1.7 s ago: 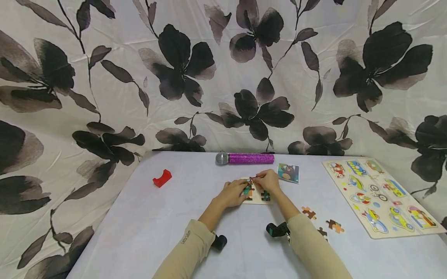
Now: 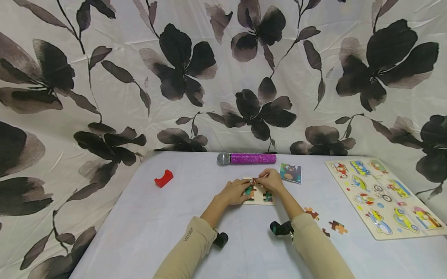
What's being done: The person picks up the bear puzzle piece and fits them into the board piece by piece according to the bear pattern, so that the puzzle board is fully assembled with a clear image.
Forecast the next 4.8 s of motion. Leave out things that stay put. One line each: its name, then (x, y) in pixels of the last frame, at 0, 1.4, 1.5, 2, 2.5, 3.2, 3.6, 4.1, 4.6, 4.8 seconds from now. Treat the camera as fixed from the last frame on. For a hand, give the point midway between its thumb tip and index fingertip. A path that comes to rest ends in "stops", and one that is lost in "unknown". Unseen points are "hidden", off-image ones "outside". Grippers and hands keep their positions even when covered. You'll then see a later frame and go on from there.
right hand: (251, 178) (253, 179) (253, 180) (252, 183) (256, 184) (273, 182) (297, 208) (304, 218) (303, 216) (300, 209)

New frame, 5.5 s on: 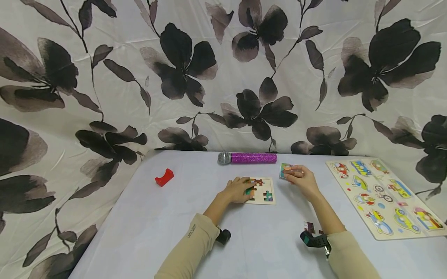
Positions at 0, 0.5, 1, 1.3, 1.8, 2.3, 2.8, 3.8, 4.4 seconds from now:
orange and brown bear chest puzzle piece: (288, 168) (283, 167) (278, 169) (267, 182) (258, 187) stops
right hand: (280, 171) (275, 166) (270, 167) (260, 174) (250, 189) (248, 186) (248, 191) (249, 191) (251, 188)

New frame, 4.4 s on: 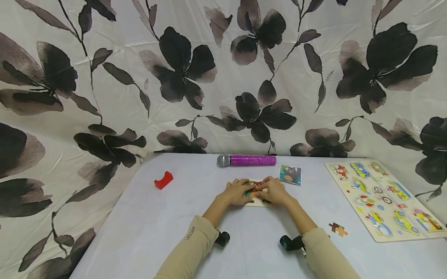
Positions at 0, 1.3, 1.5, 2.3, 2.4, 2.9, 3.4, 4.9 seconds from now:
dark purple corner puzzle piece: hidden (307, 222) (301, 201) (279, 172) (276, 174) (268, 184) stops
right hand: (250, 190) (299, 219) (294, 197) (273, 170) (270, 172) (260, 182) stops

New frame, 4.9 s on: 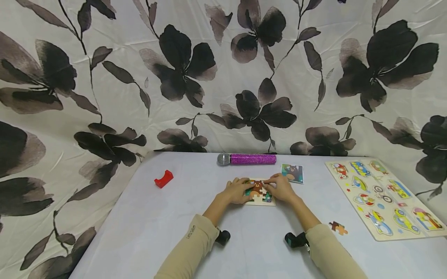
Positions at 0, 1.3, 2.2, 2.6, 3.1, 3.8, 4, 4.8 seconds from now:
orange and brown bear belly puzzle piece: (338, 228) (338, 228) (338, 228) (338, 228) (338, 227) (320, 199) (307, 184) (283, 168)
right hand: (258, 183) (260, 197) (261, 197) (278, 193) (328, 222) (312, 195) (300, 181) (275, 167)

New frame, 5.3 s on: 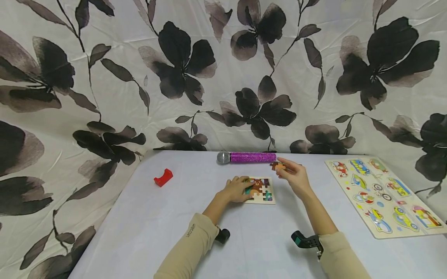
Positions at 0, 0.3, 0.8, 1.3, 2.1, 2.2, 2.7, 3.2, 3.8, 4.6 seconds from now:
orange and brown bear belly puzzle piece: (278, 167) (274, 167) (269, 174) (260, 190) (256, 194) (256, 193) (256, 194) stops
left hand: (247, 188) (247, 188) (247, 188) (247, 188) (246, 188) (246, 188) (247, 188) (247, 188) (247, 188) (251, 197)
right hand: (270, 163) (266, 166) (264, 171) (254, 185) (251, 191) (250, 192) (247, 196) (247, 197) (252, 198) (258, 194)

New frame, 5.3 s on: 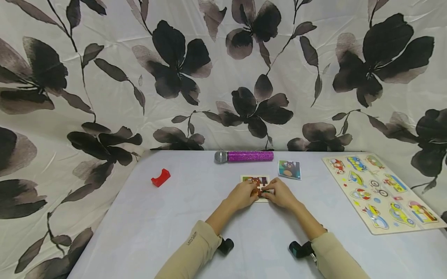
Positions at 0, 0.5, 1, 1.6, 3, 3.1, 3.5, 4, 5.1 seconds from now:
brown and teal puzzle piece: (324, 229) (324, 229) (324, 229) hidden (322, 232) (322, 231) (315, 222) (289, 179) (272, 167)
left hand: (251, 194) (252, 194) (253, 195) (254, 196) (257, 201) stops
right hand: (256, 191) (255, 191) (255, 192) (257, 192) (311, 224) (313, 229) (308, 220) (283, 179) (269, 166)

